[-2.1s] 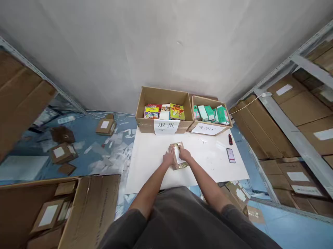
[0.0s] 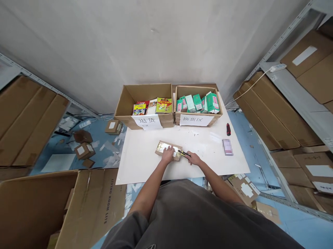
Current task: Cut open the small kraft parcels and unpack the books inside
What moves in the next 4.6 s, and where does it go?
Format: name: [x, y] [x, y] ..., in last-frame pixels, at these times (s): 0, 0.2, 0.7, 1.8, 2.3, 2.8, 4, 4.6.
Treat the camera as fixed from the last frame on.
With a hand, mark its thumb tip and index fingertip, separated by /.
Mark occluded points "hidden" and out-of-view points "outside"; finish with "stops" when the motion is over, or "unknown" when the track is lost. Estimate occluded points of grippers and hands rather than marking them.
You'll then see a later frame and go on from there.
small kraft cardboard parcel: [169, 151] [170, 151] [170, 151] [171, 151] [179, 149] [179, 149] [173, 147] [172, 148]
black and yellow utility knife: [185, 154] [185, 154] [187, 159] [202, 146] [191, 140] [190, 152] [189, 149] [189, 153]
left hand: [172, 161]/[175, 152] [173, 161]/[175, 151] [173, 160]/[175, 148] [176, 151]/[174, 143] [178, 149]/[173, 144] [174, 158]/[181, 152] [178, 156]/[178, 146] [177, 157]/[178, 147]
right hand: [185, 155]/[185, 156] [186, 155]/[188, 158] [185, 158]/[189, 163] [201, 149]/[202, 147] [184, 142]/[189, 141] [185, 154]/[189, 152] [187, 151]/[192, 153] [186, 152]/[192, 157]

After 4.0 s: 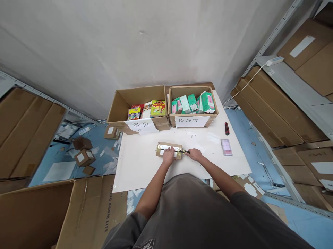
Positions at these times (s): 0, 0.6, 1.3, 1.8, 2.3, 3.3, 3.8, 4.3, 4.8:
small kraft cardboard parcel: [169, 151] [169, 151] [169, 150] [170, 152] [170, 151] [178, 151] stops
black and yellow utility knife: [186, 151] [186, 156] [189, 155] [187, 156] [198, 147] [190, 156] [190, 154] [188, 154] [183, 142]
left hand: [175, 160]/[175, 149] [174, 160]/[174, 150] [174, 153]/[171, 141] [174, 151]/[172, 144] [174, 149]/[171, 143] [176, 155]/[170, 147] [176, 155]/[172, 151] [173, 155]/[169, 150] [176, 159]/[173, 140]
right hand: [184, 154]/[189, 155] [183, 155]/[189, 160] [190, 155]/[190, 159] [186, 158]/[186, 155] [196, 150]/[198, 150] [187, 153]/[184, 149] [187, 151]/[185, 149] [184, 153]/[181, 147] [182, 145]/[182, 137]

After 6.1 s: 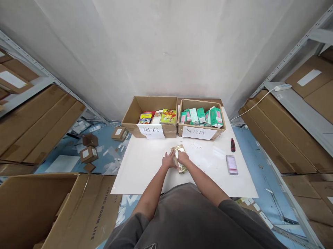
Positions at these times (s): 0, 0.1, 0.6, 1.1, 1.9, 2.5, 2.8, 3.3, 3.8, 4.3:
small kraft cardboard parcel: [180, 158] [180, 158] [180, 159] [182, 159] [173, 161] stops
black and yellow utility knife: [188, 167] [189, 170] [193, 182] [196, 167] [188, 157] [194, 164] [191, 163] [191, 168] [191, 167] [191, 165]
left hand: [178, 169]/[175, 150] [178, 169]/[176, 150] [178, 169]/[175, 150] [181, 171]/[175, 153] [179, 170]/[179, 162] [178, 171]/[181, 159] [178, 171]/[180, 157] [179, 170]/[180, 157] [179, 162]/[178, 151] [178, 162]/[177, 153]

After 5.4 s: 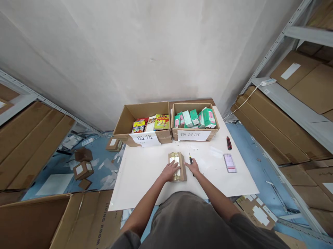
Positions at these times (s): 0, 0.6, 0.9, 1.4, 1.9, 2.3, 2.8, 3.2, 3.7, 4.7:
small kraft cardboard parcel: [177, 167] [170, 168] [169, 170] [170, 170] [169, 171] [168, 170] [169, 169] [169, 170] [169, 170] [165, 170]
black and yellow utility knife: [191, 164] [185, 159] [186, 163] [188, 171] [192, 178] [190, 176] [186, 171] [186, 175] [193, 170] [199, 176]
left hand: [173, 176]/[181, 167] [175, 179]/[176, 170] [176, 181]/[175, 166] [176, 181]/[175, 167] [175, 183]/[175, 168] [175, 181]/[175, 167] [175, 172]/[171, 160] [174, 168]/[172, 161] [174, 168]/[170, 161] [163, 169]/[158, 166]
right hand: [184, 162]/[189, 160] [180, 164]/[184, 159] [182, 163]/[183, 163] [186, 175]/[188, 175] [185, 177]/[188, 178] [185, 176]/[188, 178] [187, 173]/[185, 174] [185, 178]/[183, 172] [190, 172]/[192, 167] [189, 169]/[190, 165]

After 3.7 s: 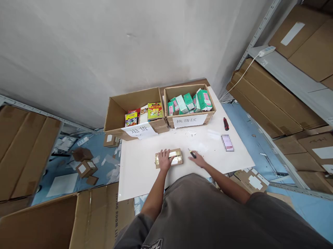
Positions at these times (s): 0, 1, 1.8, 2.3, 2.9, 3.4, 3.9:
small kraft cardboard parcel: [169, 158] [165, 158] [159, 159] [162, 161] [161, 160] [144, 159] [142, 162]
black and yellow utility knife: [193, 155] [199, 159] stops
translucent plastic wrap: hidden hidden hidden [162, 161] [161, 160] [144, 161] [142, 164]
left hand: [174, 156]/[170, 150] [163, 158]/[158, 156] [157, 164]/[157, 159] [164, 176]/[159, 163] [166, 175]/[164, 175] [145, 176]/[143, 176] [140, 178]/[139, 178]
right hand: [190, 157]/[191, 152] [189, 154]/[190, 150] [159, 164]/[164, 150] [172, 159]/[169, 151] [163, 156]/[156, 150] [145, 157]/[143, 154] [140, 158]/[142, 153]

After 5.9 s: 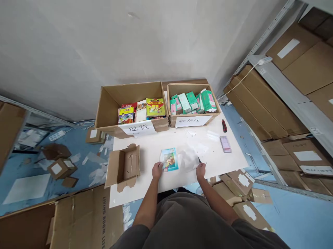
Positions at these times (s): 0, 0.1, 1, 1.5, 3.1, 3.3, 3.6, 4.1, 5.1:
turquoise picture book: [170, 159] [170, 159] [171, 159] [155, 154] [151, 150] [153, 151] [151, 150] [147, 138] [148, 112]
translucent plastic wrap: [186, 159] [200, 152] hidden hidden hidden hidden hidden hidden hidden
left hand: [161, 165]/[161, 165] [151, 169]/[153, 168] unknown
right hand: [200, 163]/[199, 162] [199, 162]/[199, 162] [176, 166]/[177, 159] [165, 166]/[162, 151] [153, 163]/[156, 147] [153, 166]/[154, 150] [147, 170]/[146, 150] [150, 145]/[152, 133] [179, 156]/[181, 153]

